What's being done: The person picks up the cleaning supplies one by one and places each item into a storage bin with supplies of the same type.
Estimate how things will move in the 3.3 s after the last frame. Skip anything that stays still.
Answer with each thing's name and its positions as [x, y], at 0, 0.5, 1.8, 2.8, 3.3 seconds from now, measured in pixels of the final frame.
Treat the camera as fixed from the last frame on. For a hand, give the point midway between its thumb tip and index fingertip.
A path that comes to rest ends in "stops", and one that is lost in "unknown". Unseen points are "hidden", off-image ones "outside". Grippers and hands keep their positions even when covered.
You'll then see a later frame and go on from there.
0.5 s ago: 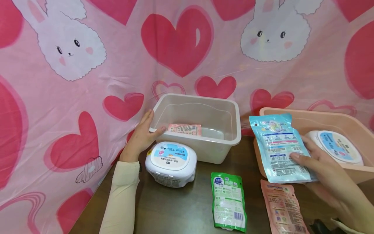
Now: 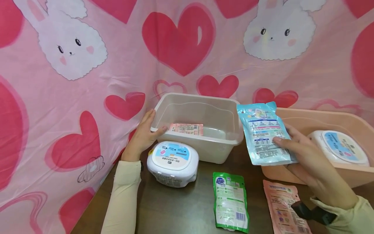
light blue detergent pouch: [265, 134] [247, 120] [207, 115] [215, 119] [210, 134]
right hand: [277, 129] [255, 117] [211, 112] [222, 114] [236, 106]

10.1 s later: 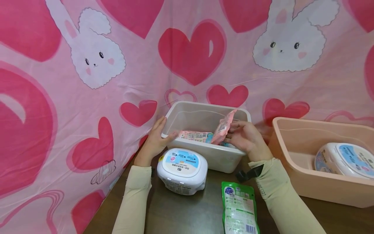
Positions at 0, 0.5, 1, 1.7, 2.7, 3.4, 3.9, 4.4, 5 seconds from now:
pink detergent pouch: [224, 127] [208, 137] stops
green detergent pouch: [240, 209] [240, 209] [240, 209] [240, 209] [240, 209] [238, 209] [237, 207] [242, 205] [245, 201]
right hand: [229, 120] [232, 117] [237, 118] [249, 161] [258, 197] [250, 194] [242, 198] [243, 200] [248, 197]

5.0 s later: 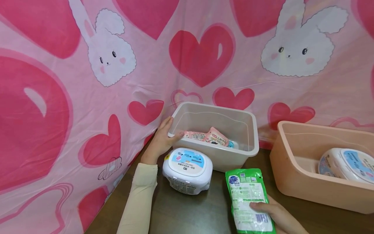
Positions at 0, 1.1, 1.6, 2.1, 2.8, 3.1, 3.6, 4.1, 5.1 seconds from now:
green detergent pouch: [250, 201] [252, 184] [249, 161] [245, 138] [235, 126] [240, 126] [239, 127] [230, 139] [230, 139]
right hand: [252, 198] [257, 183] unknown

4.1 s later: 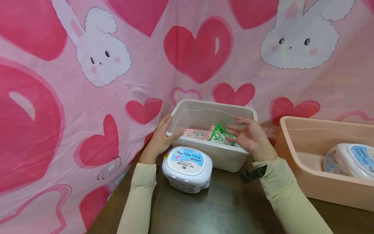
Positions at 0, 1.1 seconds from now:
right hand: [237, 118] [237, 133]

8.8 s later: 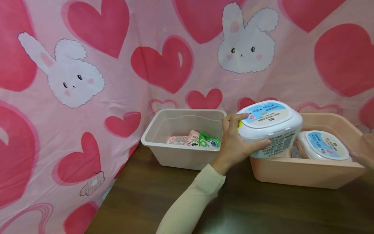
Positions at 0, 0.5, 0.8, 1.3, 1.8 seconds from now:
white tub with blue label: [270, 128] [274, 126] [279, 124] [292, 127] [290, 134]
left hand: [260, 127] [269, 124] [275, 123] [292, 124] [294, 131]

